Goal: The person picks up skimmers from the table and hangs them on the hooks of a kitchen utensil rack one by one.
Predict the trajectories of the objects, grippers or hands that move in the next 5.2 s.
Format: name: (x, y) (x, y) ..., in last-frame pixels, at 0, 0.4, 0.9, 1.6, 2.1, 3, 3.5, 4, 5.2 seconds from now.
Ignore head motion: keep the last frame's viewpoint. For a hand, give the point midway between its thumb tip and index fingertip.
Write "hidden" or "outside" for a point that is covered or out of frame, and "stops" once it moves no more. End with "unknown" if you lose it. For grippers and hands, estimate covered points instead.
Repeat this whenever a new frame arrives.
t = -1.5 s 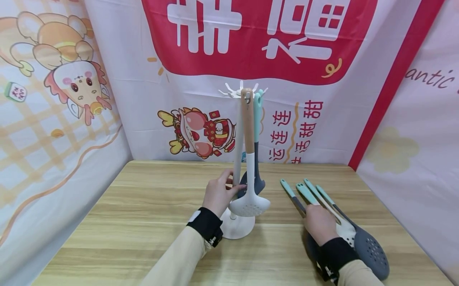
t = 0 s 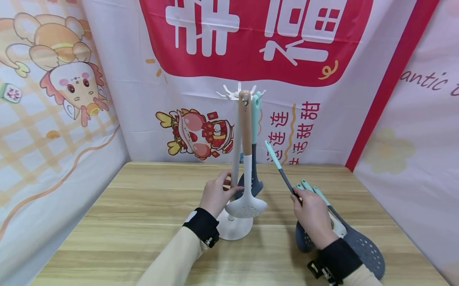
dark gray skimmer with mint handle: (293, 193) (293, 188) (295, 177) (296, 170) (287, 168) (281, 168) (283, 169) (276, 172) (259, 169)
right hand: (288, 191) (289, 187) (291, 181) (292, 178) (286, 181) (282, 182) (284, 183) (276, 187) (257, 186)

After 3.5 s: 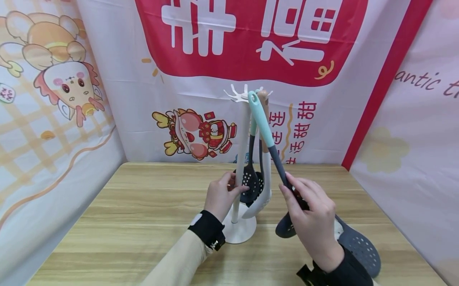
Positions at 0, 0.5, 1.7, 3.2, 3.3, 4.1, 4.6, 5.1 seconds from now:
dark gray skimmer with mint handle: (280, 168) (273, 170) (257, 168) stops
right hand: (281, 181) (273, 185) (254, 185) (297, 186) (303, 190) (310, 219) (309, 218) (309, 212)

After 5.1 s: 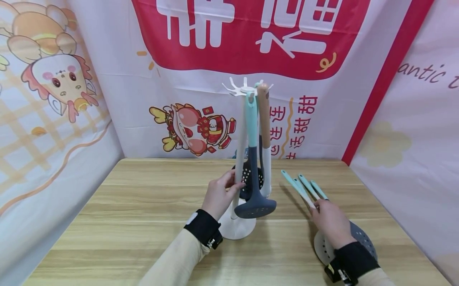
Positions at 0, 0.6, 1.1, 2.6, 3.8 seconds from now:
white rotating utensil rack: (240, 160) (240, 160) (241, 161) (249, 162) (249, 162)
white skimmer with mint handle: (314, 209) (321, 206) (318, 196) (310, 171) (300, 170)
right hand: (309, 208) (313, 200) (310, 189) (304, 178) (295, 177)

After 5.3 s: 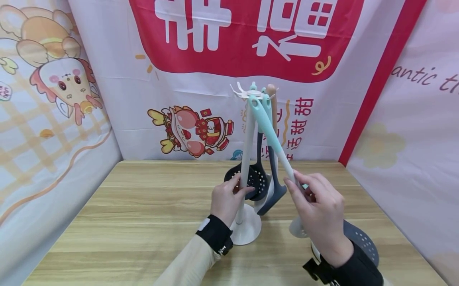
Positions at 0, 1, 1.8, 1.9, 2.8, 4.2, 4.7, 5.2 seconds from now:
white skimmer with mint handle: (289, 170) (272, 169) (264, 167) (264, 167) (273, 160) stops
white skimmer with mint handle: hidden hidden (317, 212) (317, 212) hidden (313, 213) (319, 209) (318, 191)
right hand: (285, 177) (267, 183) (262, 182) (263, 182) (288, 176) (309, 218) (313, 204) (314, 188)

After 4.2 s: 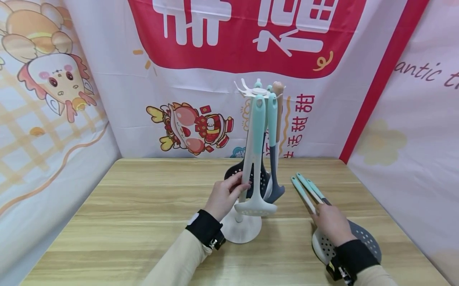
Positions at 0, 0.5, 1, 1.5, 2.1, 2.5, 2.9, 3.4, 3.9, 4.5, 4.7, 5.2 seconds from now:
white skimmer with mint handle: (315, 211) (320, 206) (320, 189) (316, 175) (316, 159) (303, 158) (291, 161) (286, 164) (285, 167) (282, 169) (280, 169) (272, 166)
right hand: (311, 216) (314, 201) (316, 186) (312, 178) (312, 173) (300, 176) (290, 179) (285, 181) (284, 184) (281, 185) (279, 185) (271, 187)

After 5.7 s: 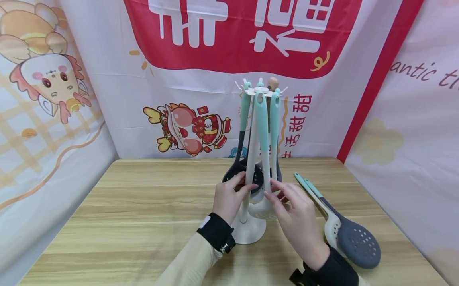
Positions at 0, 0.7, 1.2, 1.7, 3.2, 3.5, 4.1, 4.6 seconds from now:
dark gray skimmer with mint handle: (339, 217) (339, 217) (339, 217) (338, 214) (324, 182) (325, 168) (298, 168) (291, 169)
left hand: (250, 178) (251, 179) (251, 170) (252, 166) (255, 166) stops
right hand: (265, 188) (265, 185) (307, 176) (320, 206) (316, 175) (315, 166) (292, 171) (283, 170)

